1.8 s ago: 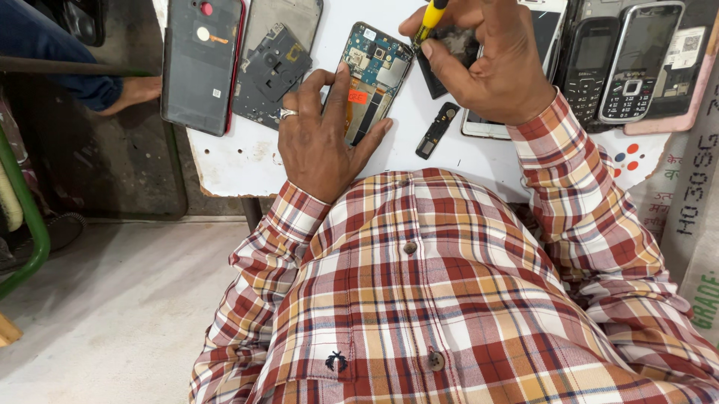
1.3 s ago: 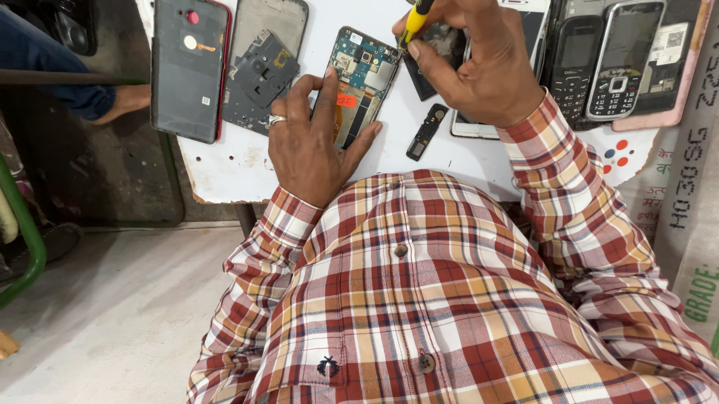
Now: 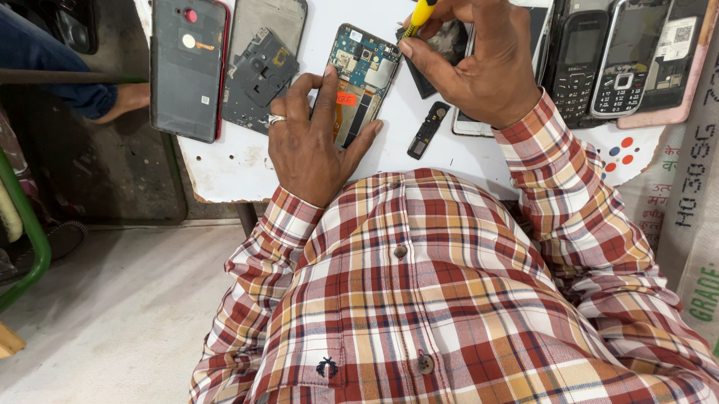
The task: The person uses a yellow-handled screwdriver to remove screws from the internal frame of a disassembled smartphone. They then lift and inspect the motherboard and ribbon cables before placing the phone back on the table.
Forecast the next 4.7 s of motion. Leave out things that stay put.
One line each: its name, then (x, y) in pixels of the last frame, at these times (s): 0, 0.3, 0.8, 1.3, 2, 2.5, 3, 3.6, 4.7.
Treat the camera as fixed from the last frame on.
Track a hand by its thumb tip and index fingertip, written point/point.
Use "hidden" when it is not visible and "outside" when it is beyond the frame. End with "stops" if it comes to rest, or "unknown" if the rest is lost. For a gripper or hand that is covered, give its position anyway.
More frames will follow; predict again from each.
yellow-handled screwdriver: (421, 13) (417, 14) (413, 18) (414, 19) (445, 9) (445, 35) (430, 65) (554, 93) (505, 233)
disassembled smartphone with blue motherboard and orange sticker: (355, 89) (355, 89) (355, 89) (355, 89) (355, 89) (355, 89) (355, 89) (355, 89) (429, 169)
left hand: (378, 125)/(327, 69) (377, 124)/(327, 69) (378, 124)/(327, 69) (376, 124)/(326, 69) (379, 128)/(327, 70) (390, 122)/(384, 112) (405, 128)/(385, 124) (440, 140)/(424, 101) (449, 192)/(409, 128)
right hand: (409, 41)/outside (411, 44)/outside (411, 46)/(426, 1) (398, 51)/outside (431, 32)/outside (428, 70)/outside (423, 101)/(462, 42) (513, 111)/(574, 33) (451, 176)/(458, 128)

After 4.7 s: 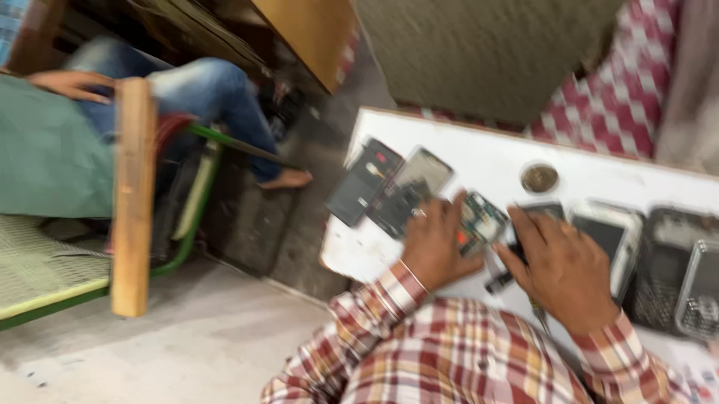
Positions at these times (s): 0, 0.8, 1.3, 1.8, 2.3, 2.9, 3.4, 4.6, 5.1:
yellow-handled screwdriver: (536, 305) (531, 283) (482, 193) (482, 186) (485, 187) (488, 186) (482, 191) (492, 190) (554, 176)
disassembled smartphone with blue motherboard and orange sticker: (470, 230) (460, 222) (423, 188) (423, 184) (428, 187) (437, 189) (427, 174) (420, 171) (427, 178)
left hand: (481, 254)/(457, 189) (472, 245)/(450, 175) (417, 198)/(424, 155) (413, 197)/(421, 152) (417, 199)/(427, 160) (421, 198)/(431, 158) (409, 176)/(412, 131) (387, 153)/(407, 134) (409, 156)/(412, 137)
right hand: (494, 243)/(510, 203) (468, 227)/(491, 202) (435, 186)/(452, 146) (437, 183)/(453, 144) (438, 188)/(464, 151) (441, 188)/(473, 155) (437, 177)/(454, 127) (485, 192)/(492, 166) (548, 179)/(587, 139)

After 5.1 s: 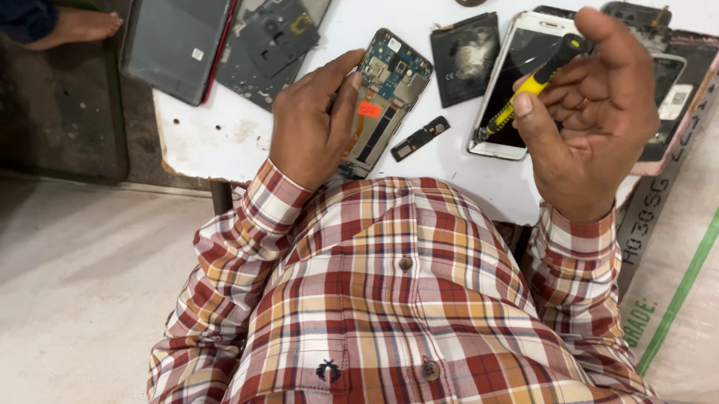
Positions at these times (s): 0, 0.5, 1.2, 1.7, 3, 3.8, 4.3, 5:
yellow-handled screwdriver: (530, 88) (541, 74) (548, 60) (402, 24) (392, 35) (375, 45) (390, 33) (400, 29)
disassembled smartphone with blue motherboard and orange sticker: (379, 104) (368, 93) (366, 99) stops
left hand: (354, 76)/(356, 51) (361, 82)/(352, 50) (385, 132)/(348, 61) (388, 149)/(333, 62) stops
right hand: (523, 94)/(575, 32) (534, 89)/(607, 43) (536, 84)/(632, 36) (409, 34)/outside (382, 41)/(422, 11) (377, 57)/(394, 31) (390, 41)/(413, 15) (389, 39)/(420, 7)

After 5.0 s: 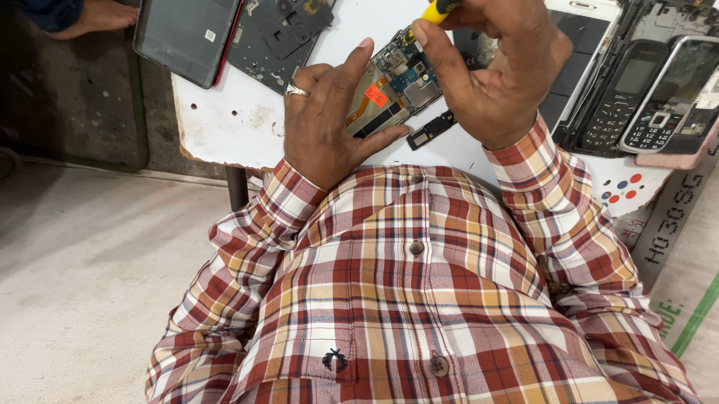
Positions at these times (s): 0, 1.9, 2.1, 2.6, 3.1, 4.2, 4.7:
yellow-handled screwdriver: (435, 13) hidden (405, 19) (402, 26) outside (389, 12) (380, 15)

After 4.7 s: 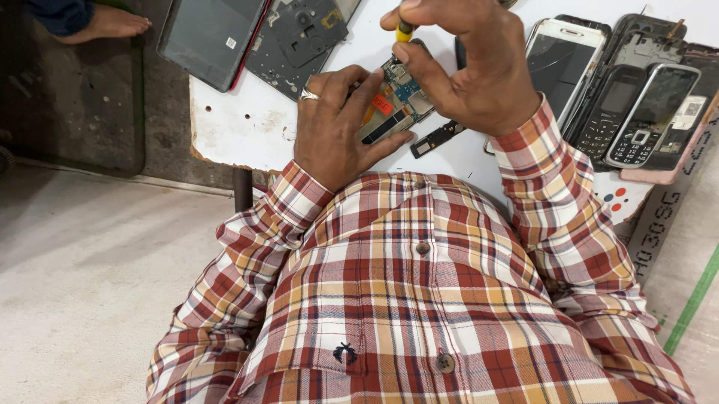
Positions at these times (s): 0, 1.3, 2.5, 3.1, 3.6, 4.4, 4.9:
yellow-handled screwdriver: (403, 33) (415, 28) (413, 43) (430, 34) (430, 26) (448, 16) (437, 23)
right hand: (401, 45)/(420, 16) (397, 50)/(430, 4) (402, 60)/(434, 30) (422, 47)/(464, 9) (405, 43)/outside (431, 32)/outside (421, 40)/(470, 1)

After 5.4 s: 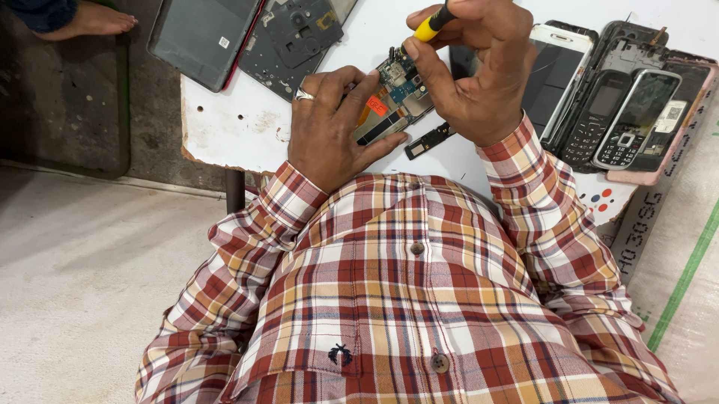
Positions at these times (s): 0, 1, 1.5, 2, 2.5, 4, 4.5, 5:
yellow-handled screwdriver: (428, 29) (398, 23) (412, 18) (420, 31) (410, 38) (392, 54) hidden hidden
right hand: (414, 42)/(460, 7) (396, 40)/(414, 8) (395, 33)/outside (412, 48)/(447, 7) (403, 55)/(428, 24) (402, 58)/(413, 36) unknown

